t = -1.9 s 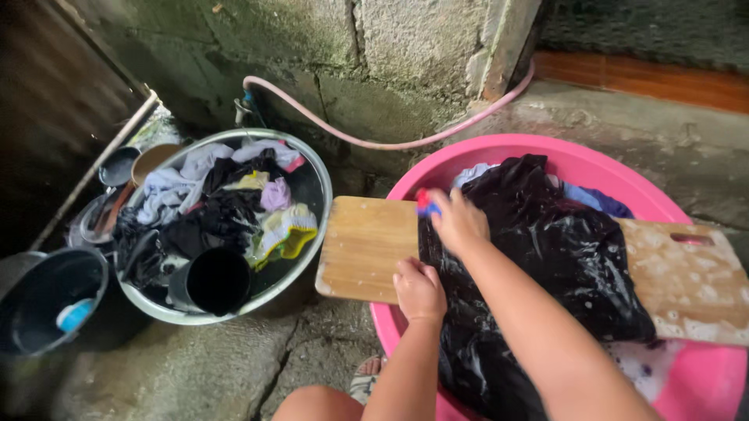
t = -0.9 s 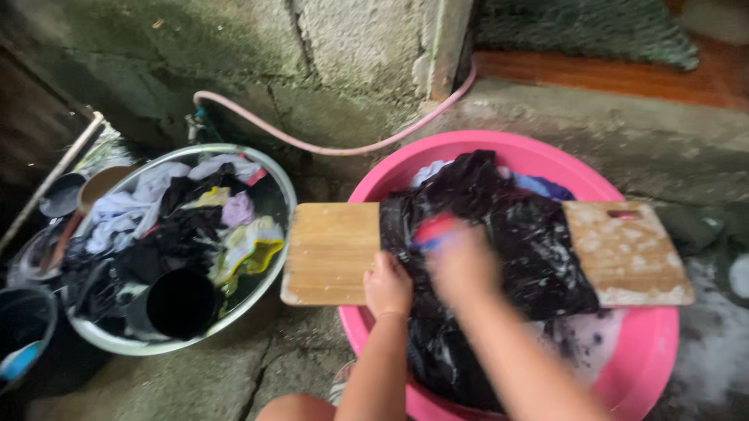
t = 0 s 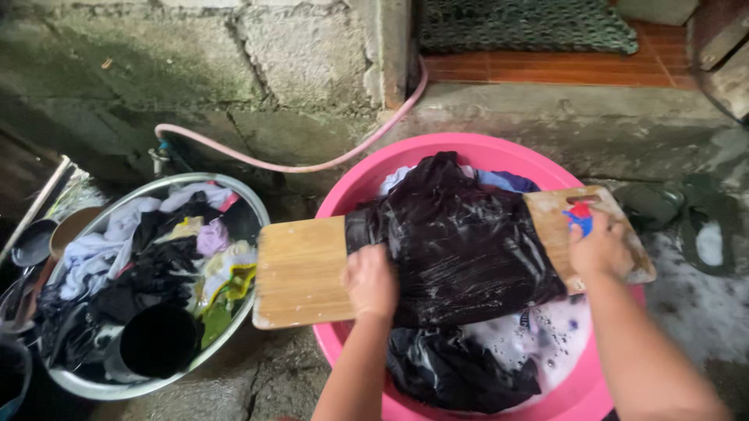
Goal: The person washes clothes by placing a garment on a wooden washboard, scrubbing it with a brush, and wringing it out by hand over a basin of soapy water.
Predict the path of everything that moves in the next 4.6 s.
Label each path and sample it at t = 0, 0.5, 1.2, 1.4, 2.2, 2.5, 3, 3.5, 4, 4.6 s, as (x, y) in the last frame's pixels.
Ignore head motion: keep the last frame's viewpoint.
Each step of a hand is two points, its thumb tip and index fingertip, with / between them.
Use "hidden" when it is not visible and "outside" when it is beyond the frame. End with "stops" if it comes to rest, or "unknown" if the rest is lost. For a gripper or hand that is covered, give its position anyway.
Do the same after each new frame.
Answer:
black shorts: (456, 246) (436, 238) (433, 253) (435, 252) (432, 246) (452, 237) (448, 236) (468, 239) (438, 252) (439, 255)
red, blue and yellow scrub brush: (580, 221) (582, 219) (464, 230) (470, 226) (453, 223) (386, 268) (398, 276) (574, 221) (575, 223) (583, 222)
left hand: (384, 258)/(382, 253) (501, 216)/(484, 214) (387, 249)/(372, 249) (391, 238)/(391, 243) (380, 267)/(375, 273) (389, 271)/(380, 270) (386, 273)/(382, 276) (456, 231)/(443, 209) (368, 253)/(370, 261) (432, 275)/(434, 268)
right hand: (571, 226)/(595, 209) (563, 231)/(591, 210) (459, 239)/(479, 197) (474, 239)/(486, 214) (463, 238)/(467, 223) (424, 251)/(436, 247) (428, 275)/(431, 258) (567, 232)/(585, 213) (566, 230)/(587, 210) (569, 219)/(594, 210)

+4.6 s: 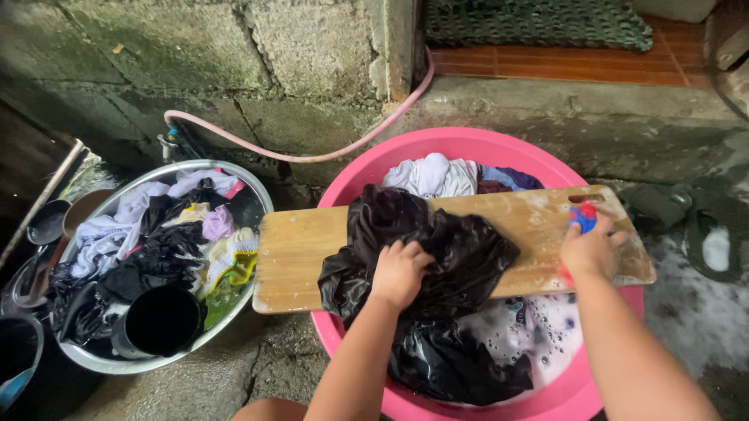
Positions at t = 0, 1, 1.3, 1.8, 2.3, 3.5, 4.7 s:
black shorts: (435, 251) (431, 254) (437, 264) (463, 237) (480, 258) (491, 292) (476, 281)
red, blue and yellow scrub brush: (582, 225) (557, 227) (612, 269) stops
left hand: (428, 271)/(430, 264) (426, 271)/(407, 248) (429, 255)/(423, 225) (467, 190)/(448, 157) (423, 252)/(419, 231) (444, 244)/(466, 251) (407, 220)/(444, 207)
right hand: (569, 220)/(595, 212) (559, 234)/(569, 206) (460, 234)/(464, 205) (524, 185)/(517, 166) (540, 236)/(537, 231) (531, 242)/(563, 204) (543, 230)/(551, 222)

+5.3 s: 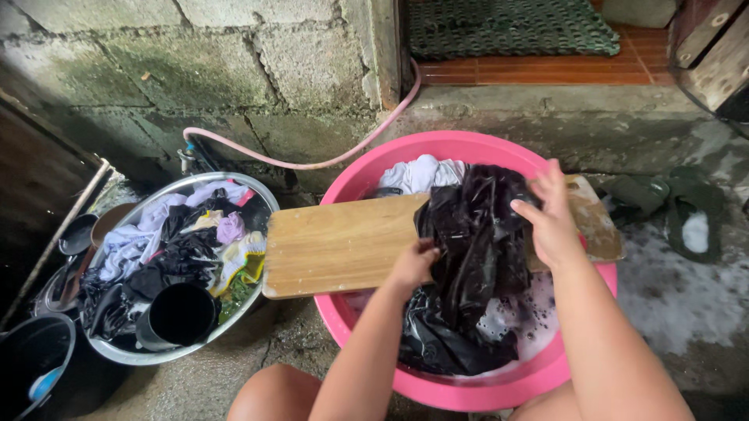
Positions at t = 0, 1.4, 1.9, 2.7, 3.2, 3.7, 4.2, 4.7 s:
black shorts: (477, 240) (420, 238) (426, 238) (436, 232) (434, 224) (446, 143) (444, 149) (434, 217)
red, blue and yellow scrub brush: (542, 221) (542, 221) (542, 221) (542, 221) (542, 221) (542, 221) (542, 221) (492, 204)
left hand: (440, 248)/(435, 239) (337, 214)/(338, 201) (373, 237)/(366, 229) (371, 219)/(373, 222) (356, 204)/(354, 184) (349, 138)/(358, 127) (354, 161)/(358, 142) (378, 238)/(363, 232)
right hand: (519, 205)/(551, 166) (517, 210)/(512, 210) (473, 238)/(487, 230) (518, 214)/(533, 197) (506, 205)/(513, 200) (539, 115)/(542, 123) (542, 136)/(551, 125) (532, 220)/(554, 193)

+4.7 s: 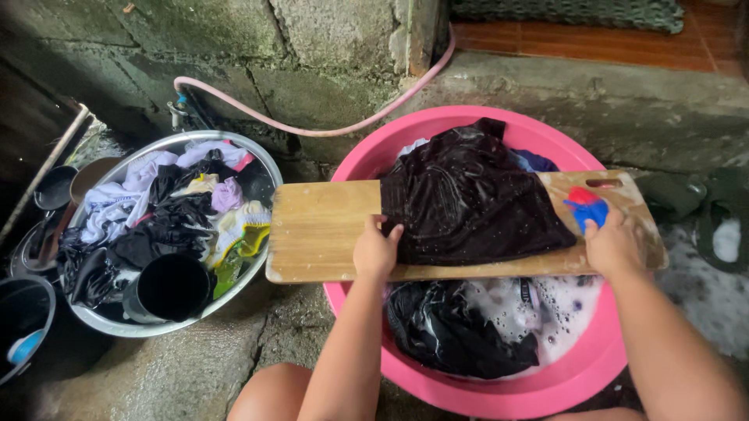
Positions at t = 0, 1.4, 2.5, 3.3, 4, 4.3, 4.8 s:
black shorts: (468, 205) (469, 196) (469, 190) (482, 206) (459, 227) (479, 217) (470, 216)
red, blue and yellow scrub brush: (590, 213) (392, 180) (400, 222) (600, 234) (524, 194) (395, 227) (387, 194)
left hand: (401, 224)/(385, 215) (388, 247)/(382, 250) (389, 240)/(384, 244) (394, 218)/(407, 202) (378, 241)/(373, 244) stops
right hand: (579, 217)/(609, 188) (407, 190)/(403, 171) (408, 248)/(406, 220) (592, 238)/(596, 241) (529, 201)/(537, 197) (417, 228)/(425, 222) (409, 202)/(418, 190)

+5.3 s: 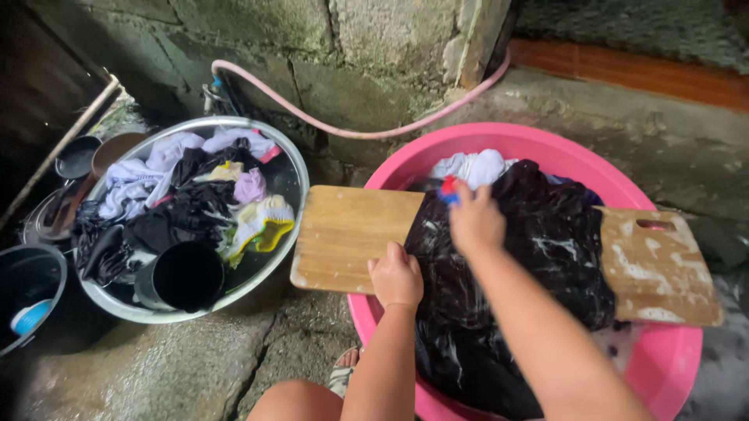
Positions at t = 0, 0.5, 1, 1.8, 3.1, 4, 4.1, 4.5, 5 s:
black shorts: (521, 243) (489, 248) (517, 257) (480, 249) (465, 249) (508, 255) (515, 266) (537, 259) (529, 259)
red, blue and yellow scrub brush: (451, 193) (518, 202) (600, 246) (648, 279) (519, 209) (663, 296) (663, 297) (458, 257) (437, 266)
left hand: (408, 254)/(403, 258) (408, 258)/(404, 261) (430, 236)/(407, 221) (363, 228)/(347, 223) (472, 281)/(424, 220) (429, 258)/(420, 261) (434, 273)/(424, 273) (433, 250)/(427, 243) (408, 243)/(402, 249)
right hand: (452, 208)/(460, 189) (521, 216)/(539, 207) (590, 228)/(591, 241) (625, 271)/(626, 267) (517, 223)/(528, 203) (651, 282)/(666, 297) (649, 284)/(668, 305) (461, 270)/(471, 242) (464, 270)/(484, 256)

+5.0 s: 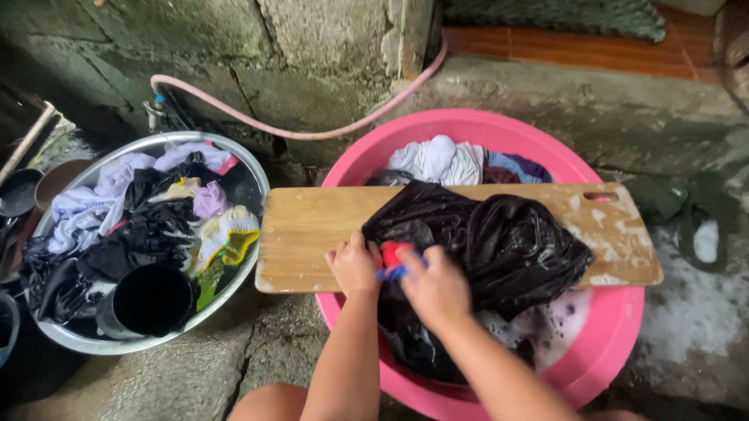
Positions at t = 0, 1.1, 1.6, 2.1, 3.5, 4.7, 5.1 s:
black shorts: (486, 243) (472, 259) (475, 333) (501, 291) (500, 263) (457, 254) (477, 241)
red, blue and yellow scrub brush: (397, 262) (522, 237) (574, 313) (657, 232) (418, 251) (495, 227) (430, 256)
left hand: (370, 243)/(364, 249) (447, 251)/(435, 236) (426, 330)/(428, 312) (420, 236)/(427, 238) (389, 254)/(382, 249) (380, 247)/(367, 234) (380, 245)/(368, 236)
right hand: (423, 263)/(440, 247) (513, 250)/(522, 234) (563, 315)/(557, 313) (636, 230)/(644, 225) (429, 262)/(434, 246) (501, 245)/(512, 232) (444, 273)/(453, 261)

